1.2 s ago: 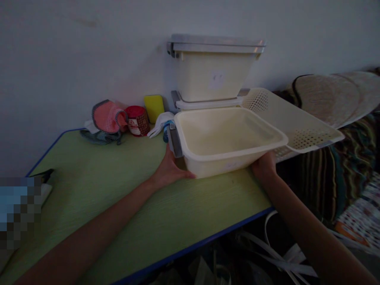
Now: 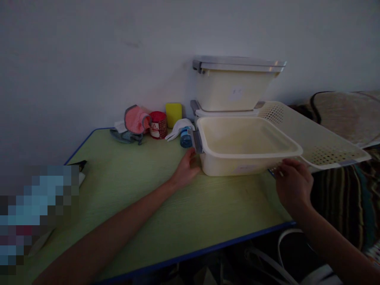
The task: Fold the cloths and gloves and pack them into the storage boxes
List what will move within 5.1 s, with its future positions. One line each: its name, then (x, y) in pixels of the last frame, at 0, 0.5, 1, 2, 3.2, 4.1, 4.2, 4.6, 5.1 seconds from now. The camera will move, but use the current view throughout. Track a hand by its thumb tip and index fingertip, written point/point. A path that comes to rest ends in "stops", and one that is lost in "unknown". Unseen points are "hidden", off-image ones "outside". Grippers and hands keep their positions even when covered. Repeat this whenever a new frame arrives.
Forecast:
pink cloth with grey trim: (137, 120) (137, 120) (134, 118) (115, 108) (135, 127) stops
white glove: (179, 127) (179, 127) (179, 127) (179, 127) (187, 124) (171, 132) stops
left hand: (199, 169)/(200, 148) (180, 151)/(183, 144) (146, 133)/(139, 116) (98, 101)/(110, 99) (192, 142)/(189, 126) (162, 123)/(163, 110) (157, 127)/(150, 107) (170, 121)/(162, 94) (176, 114)/(174, 107)
right hand: (278, 164)/(284, 163) (203, 190)/(200, 200) (172, 179)/(165, 180) (174, 180)/(166, 181) (172, 183)/(169, 185) (174, 182)/(169, 186) (173, 181)/(169, 186) (172, 182)/(169, 186) (175, 172)/(169, 167)

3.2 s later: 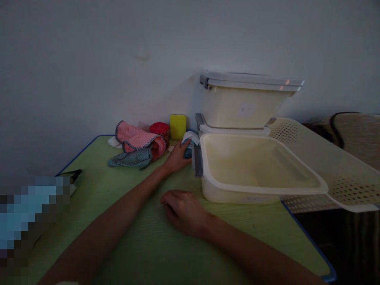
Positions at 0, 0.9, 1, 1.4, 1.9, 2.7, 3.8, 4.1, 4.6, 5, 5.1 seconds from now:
yellow and green sponge: (178, 127) (178, 127) (178, 127) (178, 127) (179, 122) (166, 179) (170, 185) stops
white glove: (191, 138) (168, 147) stops
left hand: (194, 158)/(192, 140) (163, 135)/(166, 123) (158, 139)/(154, 118) (173, 133)/(167, 107) (178, 128)/(177, 121) (157, 172)/(167, 163) (162, 179)/(165, 187) (168, 181)/(169, 182) (169, 183)/(167, 185) (167, 183)/(167, 182) (168, 185)/(170, 179)
right hand: (167, 206)/(164, 208) (169, 205)/(164, 209) (169, 204)/(163, 210) (168, 204)/(163, 209) (172, 194)/(165, 187) (173, 185)/(168, 178) (174, 185)/(168, 183) (172, 186)/(170, 187) (171, 186)/(169, 185) (175, 183)/(168, 181) (174, 183)/(168, 181)

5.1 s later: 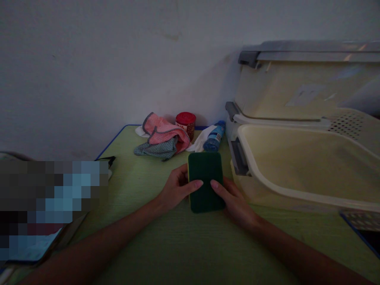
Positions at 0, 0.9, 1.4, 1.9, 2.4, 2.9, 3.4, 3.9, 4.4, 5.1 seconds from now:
yellow and green sponge: (206, 182) (206, 186) (207, 172) (204, 177) (201, 176) (201, 176) (204, 171) stops
left hand: (205, 182)/(202, 174) (207, 182)/(202, 180) (197, 167)/(188, 163) (203, 188)/(194, 172) (203, 179)/(198, 170) (202, 177)/(199, 171) (194, 166)/(201, 167) (197, 170)/(203, 171) unknown
right hand: (209, 180)/(199, 176) (206, 181)/(202, 184) (218, 174)/(210, 165) (208, 187)/(207, 175) (207, 188)/(207, 174) (209, 186)/(208, 174) (211, 181)/(216, 171) (210, 182)/(216, 173) (210, 182)/(217, 173) (206, 184)/(215, 159)

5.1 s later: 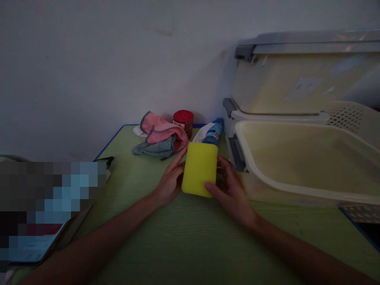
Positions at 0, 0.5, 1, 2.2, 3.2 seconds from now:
yellow and green sponge: (200, 169) (199, 174) (200, 178) (200, 180) (194, 178)
left hand: (193, 166)/(189, 144) (198, 179)/(187, 145) (200, 205)/(198, 151) (199, 200)/(196, 171) (199, 186)/(193, 150)
right hand: (204, 182)/(213, 156) (195, 205)/(218, 148) (198, 206)/(213, 156) (203, 206)/(214, 171) (199, 206)/(213, 153)

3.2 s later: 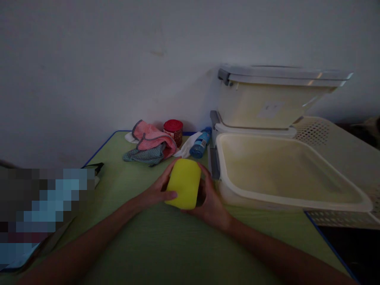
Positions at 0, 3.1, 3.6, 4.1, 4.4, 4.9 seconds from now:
yellow and green sponge: (184, 184) (280, 186) (276, 183) stops
left hand: (181, 193)/(180, 158) (248, 186)/(275, 194) unknown

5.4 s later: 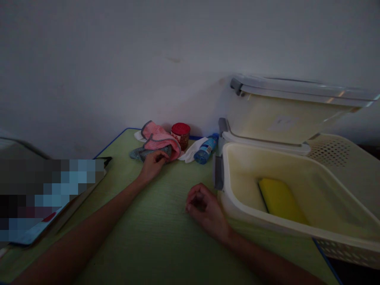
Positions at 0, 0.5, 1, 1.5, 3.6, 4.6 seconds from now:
pink cloth with grey trim: (160, 140) (160, 140) (160, 140) (158, 139) hidden (170, 209)
left hand: (166, 158)/(168, 159) (166, 158)/(169, 158) (165, 157)/(169, 156) (167, 159)/(170, 149) unknown
right hand: (186, 205)/(190, 199) (188, 204)/(194, 200) (188, 206)/(190, 202) (187, 205)/(191, 203) (190, 200)/(193, 176) (176, 230)/(182, 236)

